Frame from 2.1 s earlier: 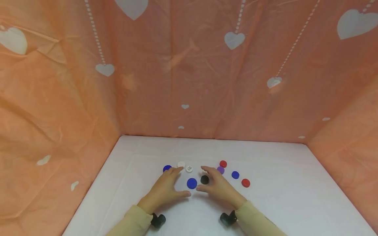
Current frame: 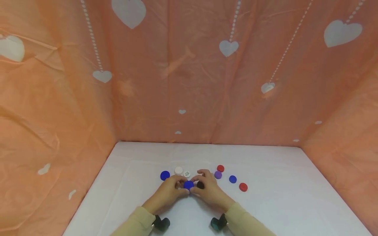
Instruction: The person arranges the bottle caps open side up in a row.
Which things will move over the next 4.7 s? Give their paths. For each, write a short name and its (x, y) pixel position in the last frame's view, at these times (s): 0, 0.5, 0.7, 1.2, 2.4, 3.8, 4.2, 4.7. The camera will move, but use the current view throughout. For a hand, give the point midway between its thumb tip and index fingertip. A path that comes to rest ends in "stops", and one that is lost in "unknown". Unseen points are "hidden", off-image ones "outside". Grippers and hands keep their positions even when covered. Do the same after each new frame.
large blue bottle cap: (188, 185) (181, 183) (175, 187) (164, 192) (163, 194) (162, 199) stops
left hand: (186, 187) (177, 185) (172, 188) (160, 190) (159, 194) (159, 178) (160, 182) (161, 183)
right hand: (187, 186) (180, 182) (175, 186) (165, 192) (164, 195) (164, 179) (164, 183) (165, 183)

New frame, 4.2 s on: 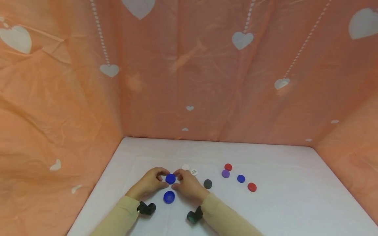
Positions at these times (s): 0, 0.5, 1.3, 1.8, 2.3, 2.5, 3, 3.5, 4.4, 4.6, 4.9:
large blue bottle cap: (171, 178) (172, 179) (173, 179) (174, 179) (176, 182) (176, 184) (178, 186) (179, 185) (177, 197) stops
left hand: (166, 180) (168, 181) (169, 179) (170, 179) (169, 181) (169, 182) (171, 184) (173, 183) (171, 201) stops
right hand: (170, 181) (172, 181) (173, 180) (175, 180) (177, 182) (178, 183) (181, 185) (180, 185) (177, 197) (177, 200) (177, 202)

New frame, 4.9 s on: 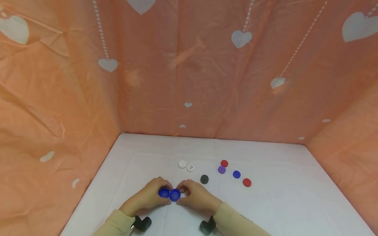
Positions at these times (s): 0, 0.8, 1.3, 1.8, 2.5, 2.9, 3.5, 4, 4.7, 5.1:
left hand: (169, 197) (168, 178) (176, 164) (176, 166) (176, 168) (176, 167) (179, 172) (178, 169) (176, 168) (176, 166)
right hand: (174, 197) (183, 172) (183, 163) (183, 166) (181, 167) (180, 168) (183, 172) (183, 169) (184, 167) (183, 165)

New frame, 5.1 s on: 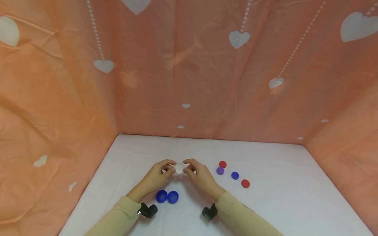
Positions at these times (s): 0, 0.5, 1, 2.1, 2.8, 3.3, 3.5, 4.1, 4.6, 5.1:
plain white bottle cap: (179, 168) (183, 172) (185, 185) (185, 197) (184, 198) stops
left hand: (174, 168) (178, 171) (180, 188) (178, 200) (178, 199) (183, 188) (190, 185) (197, 183) (197, 185) (197, 187)
right hand: (181, 167) (183, 173) (184, 184) (186, 198) (185, 198) (196, 187) (202, 182) (204, 182) (202, 185) (201, 187)

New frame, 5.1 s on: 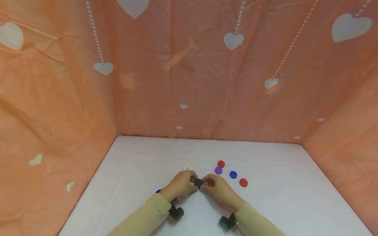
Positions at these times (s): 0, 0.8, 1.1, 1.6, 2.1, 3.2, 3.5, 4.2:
black bottle cap: (198, 183) (193, 181) (193, 179) (194, 178) (193, 179) (193, 182) (192, 185) (192, 192)
left hand: (195, 186) (190, 183) (189, 180) (189, 179) (188, 179) (189, 180) (190, 188) (188, 198)
right hand: (199, 186) (193, 182) (193, 180) (193, 180) (193, 179) (192, 183) (192, 187) (192, 193)

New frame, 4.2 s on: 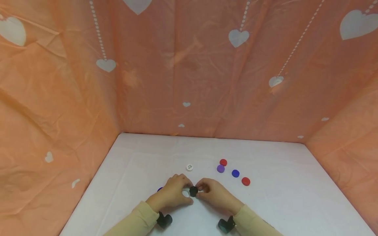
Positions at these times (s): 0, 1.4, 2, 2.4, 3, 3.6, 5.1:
small white printed bottle cap: (190, 167) (190, 167) (190, 168) (189, 168) (189, 168) (189, 167) (197, 170)
left hand: (190, 196) (185, 172) (184, 171) (185, 171) (185, 170) (186, 168) (192, 170)
right hand: (194, 192) (194, 171) (190, 170) (189, 171) (189, 170) (188, 169) (198, 170)

